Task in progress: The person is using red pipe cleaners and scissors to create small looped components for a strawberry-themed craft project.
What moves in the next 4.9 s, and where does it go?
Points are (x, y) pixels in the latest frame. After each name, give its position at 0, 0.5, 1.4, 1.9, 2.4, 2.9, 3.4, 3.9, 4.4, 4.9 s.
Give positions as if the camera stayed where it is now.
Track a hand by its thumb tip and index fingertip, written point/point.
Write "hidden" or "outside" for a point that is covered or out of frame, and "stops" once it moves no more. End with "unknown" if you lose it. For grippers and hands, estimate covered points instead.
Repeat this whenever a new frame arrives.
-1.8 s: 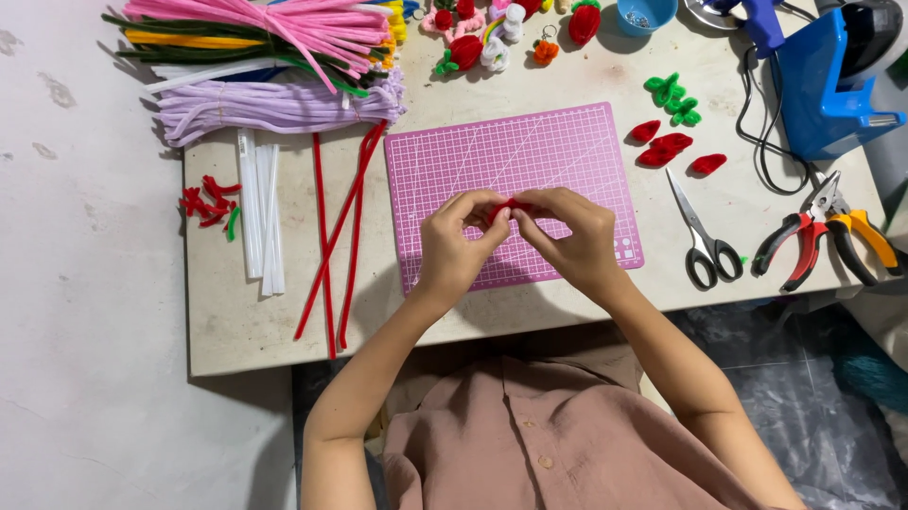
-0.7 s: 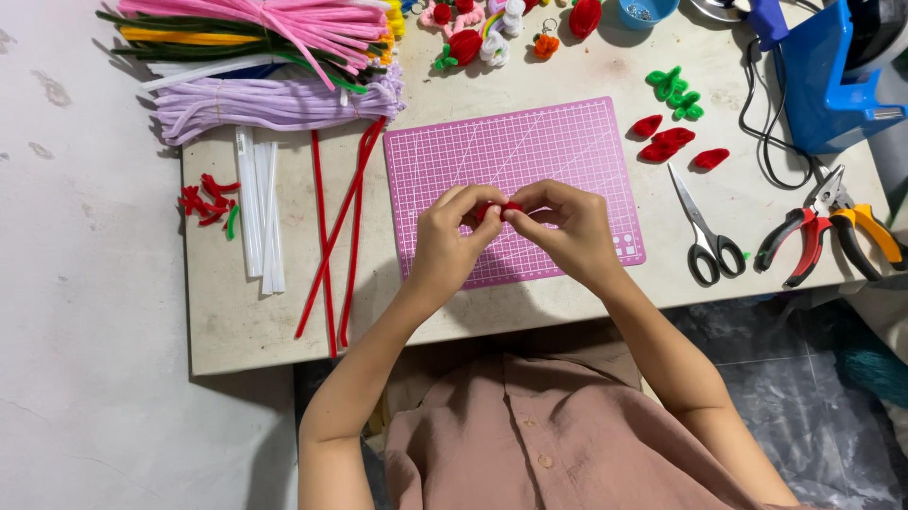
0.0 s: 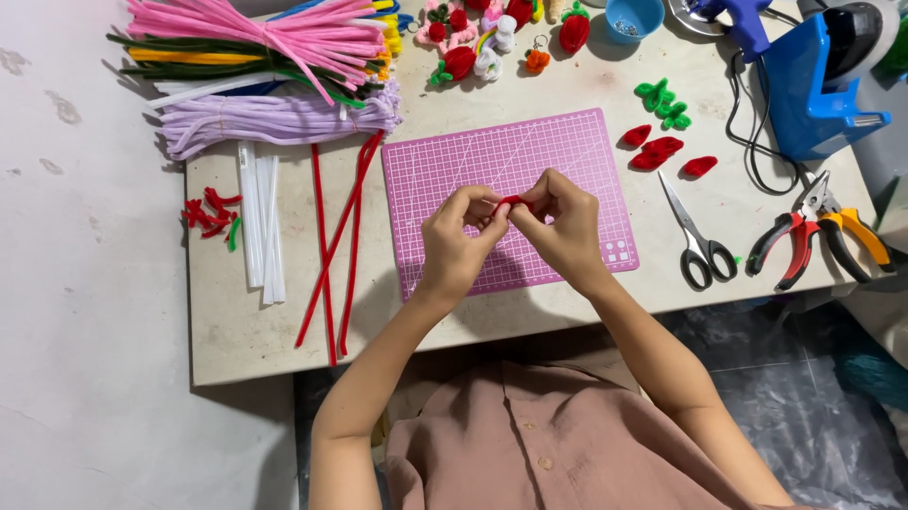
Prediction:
small red pipe cleaner loop: (509, 204) (507, 211) (516, 137) (510, 149) (568, 103) (577, 100) stops
red pipe cleaner: (336, 237) (336, 237) (336, 237) (336, 237) (336, 237) (345, 220) (456, 228) (541, 243) (533, 264) (527, 275)
left hand: (508, 206)/(500, 198) (505, 225)/(505, 198) (501, 173)/(480, 142) (508, 157)/(503, 149) (470, 177)/(461, 157) (369, 208)/(349, 197) (473, 229)/(466, 232) (385, 268)/(393, 265) (422, 284)/(422, 281) (407, 297)/(407, 291)
right hand: (517, 204)/(523, 200) (519, 211)/(518, 195) (523, 143)/(525, 129) (519, 151)/(524, 148) (572, 114)/(575, 105) (613, 83)/(616, 75) (463, 229)/(451, 194) (583, 238)/(583, 234) (494, 271)/(490, 252) (446, 294)/(446, 289)

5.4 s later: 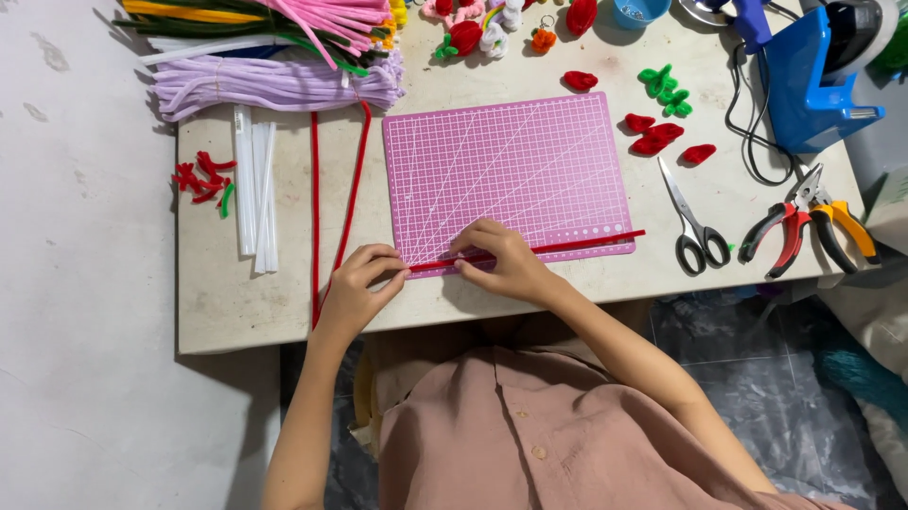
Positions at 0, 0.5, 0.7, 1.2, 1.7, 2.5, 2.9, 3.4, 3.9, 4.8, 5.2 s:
red pipe cleaner: (531, 251) (529, 251) (540, 245) (487, 204) (513, 229) (624, 181) (513, 173) (499, 153) (501, 170) (508, 176) (517, 175)
left hand: (407, 271)/(406, 271) (415, 273)/(417, 267) (443, 263)/(447, 260) (479, 206)/(476, 199) (472, 179)/(472, 171) (495, 202)/(501, 197) (503, 190)/(509, 177) (490, 152)/(489, 145) (493, 168)/(499, 147) (501, 182)/(499, 165) (512, 187)/(506, 167)
right hand: (453, 263)/(450, 254) (448, 270)/(451, 266) (456, 259)/(461, 255) (487, 214)/(485, 204) (488, 206)/(484, 206) (510, 193)/(516, 195) (527, 176)/(521, 172) (506, 164)/(505, 157) (513, 176)/(508, 191) (523, 185)/(514, 187) (534, 182)/(524, 187)

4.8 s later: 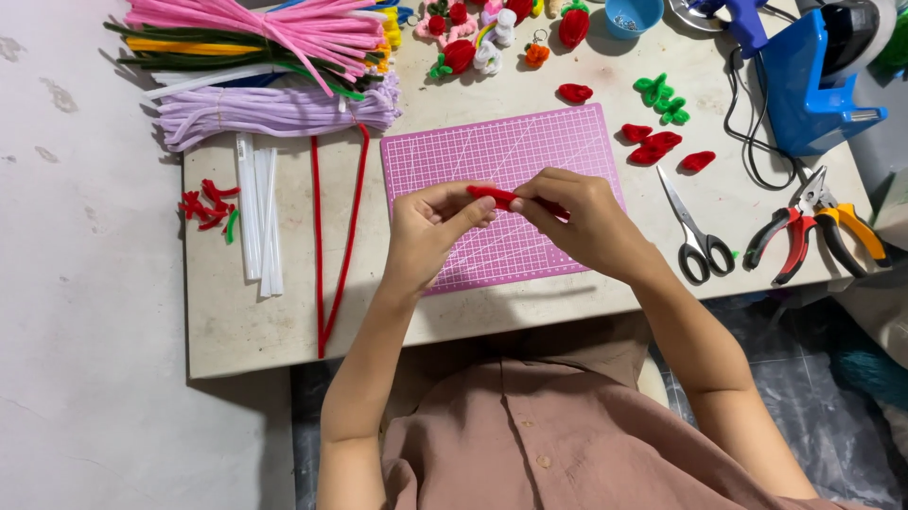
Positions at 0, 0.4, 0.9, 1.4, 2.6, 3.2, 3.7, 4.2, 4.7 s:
red pipe cleaner: (499, 197) (508, 196) (517, 173) (519, 176) (502, 189) (501, 207) (499, 205) (499, 198) (506, 193)
left hand: (495, 200)/(493, 183) (507, 204)/(500, 184) (518, 176)/(517, 172) (518, 184)/(519, 176) (493, 179)/(495, 175) (500, 198)/(505, 193) (493, 187)/(490, 177) (493, 190)/(488, 173) (501, 185)/(495, 163)
right hand: (518, 200)/(510, 203) (528, 198)/(519, 202) (529, 178)/(520, 168) (527, 174)/(519, 172) (511, 199)/(504, 221) (503, 196)/(492, 175) (505, 195)/(498, 180) (508, 199)/(507, 185) (512, 203)/(512, 202)

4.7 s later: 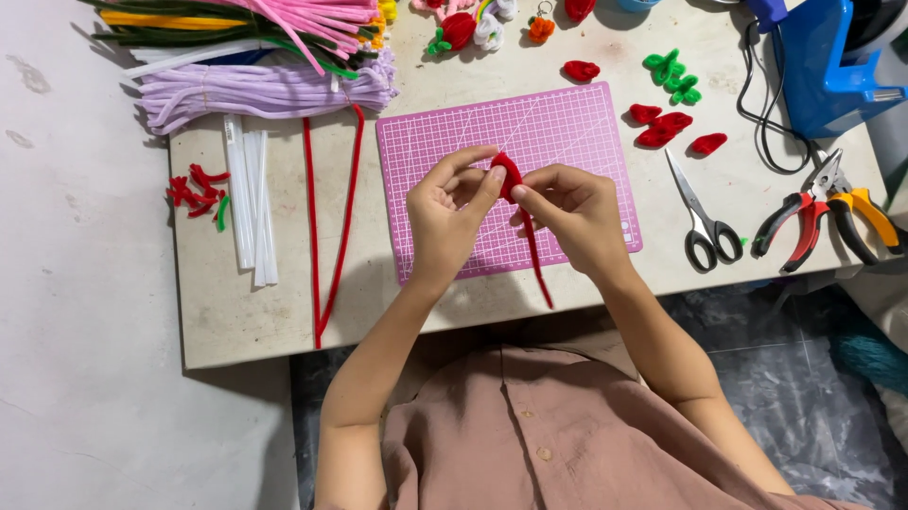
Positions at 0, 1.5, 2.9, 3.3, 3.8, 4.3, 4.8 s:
red pipe cleaner: (508, 178) (529, 164) (508, 193) (500, 185) (491, 169) (499, 198) (497, 189)
left hand: (502, 170)/(496, 147) (505, 194)/(522, 198) (504, 198)/(511, 197) (496, 184)/(499, 177) (485, 168)/(490, 157) (488, 200)/(488, 187) (485, 183)/(485, 168)
right hand: (514, 189)/(514, 188) (523, 177)/(522, 200) (519, 176)/(516, 176) (504, 193)/(499, 186) (493, 187)/(489, 182) (518, 196)/(509, 194) (510, 200)/(499, 195)

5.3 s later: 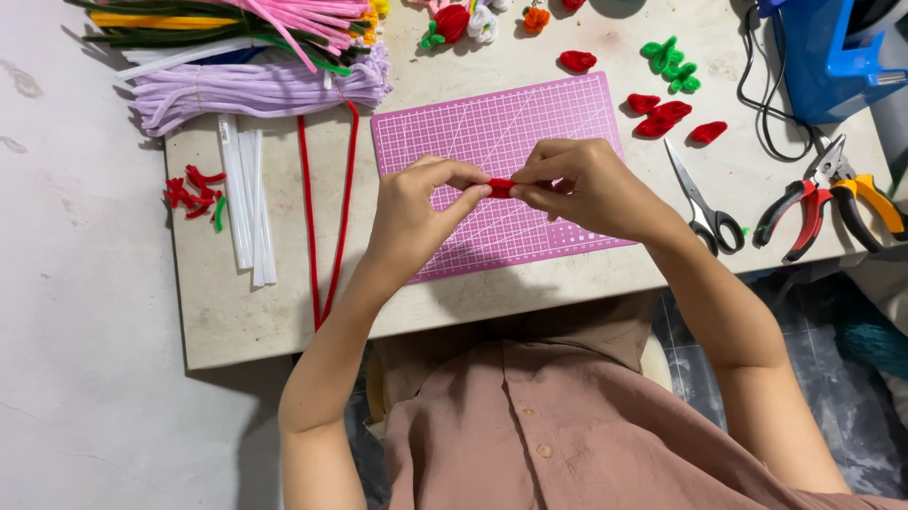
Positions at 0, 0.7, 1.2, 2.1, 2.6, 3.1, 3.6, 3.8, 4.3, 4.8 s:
red pipe cleaner: (499, 187) (503, 172) (503, 162) (500, 182) (498, 175) (495, 178) (494, 186) (494, 186) (493, 185) (503, 186)
left hand: (482, 189)/(489, 182) (505, 178)/(501, 171) (497, 160)/(498, 152) (488, 175)/(499, 156) (493, 175)/(485, 170) (479, 167)/(480, 155) (477, 167)/(490, 170) (479, 163)/(489, 171) (479, 156)/(492, 164) (490, 175)/(500, 174)
right hand: (517, 193)/(511, 190) (518, 165)/(520, 154) (507, 175)/(507, 172) (504, 189)/(506, 171) (501, 184)/(505, 167) (505, 188)/(504, 163) (504, 193)/(500, 170) (504, 193)/(500, 172) (506, 194)/(502, 170) (513, 189)/(511, 166)

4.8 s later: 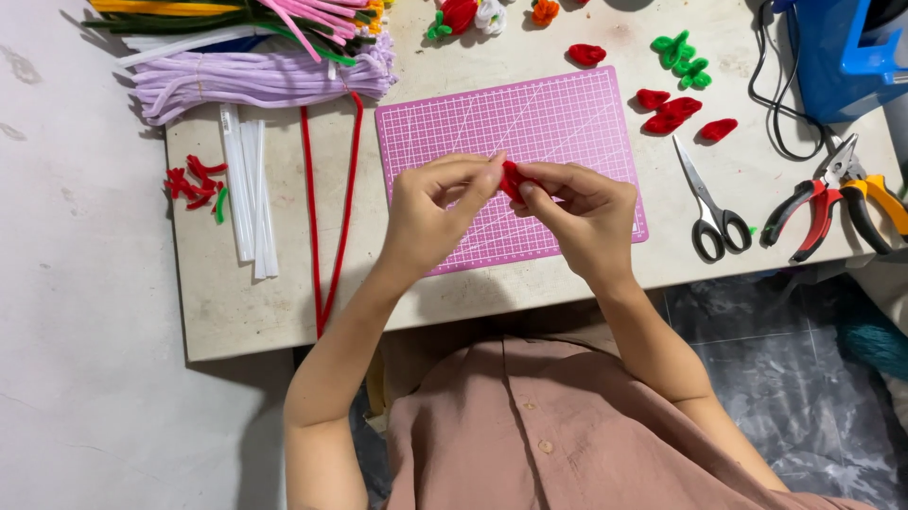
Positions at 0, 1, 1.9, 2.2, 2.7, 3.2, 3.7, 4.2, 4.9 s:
red pipe cleaner: (512, 181) (504, 177) (496, 164) (483, 169) (501, 166) (510, 181) (499, 179) (511, 184) (503, 188)
left hand: (500, 170)/(509, 170) (495, 167)/(493, 167) (475, 159)/(483, 167) (475, 155)/(482, 162) (484, 168)/(486, 168) (495, 179)/(495, 176) (483, 176)/(482, 168) (499, 182)/(504, 172) (498, 185)/(494, 178)
right hand: (521, 185)/(520, 161) (509, 184)/(505, 161) (511, 171)/(500, 174) (531, 168)/(513, 209) (536, 188)/(544, 172) (509, 198)/(511, 203) (498, 203)/(511, 197) (518, 179)/(513, 163) (516, 192)/(511, 186)

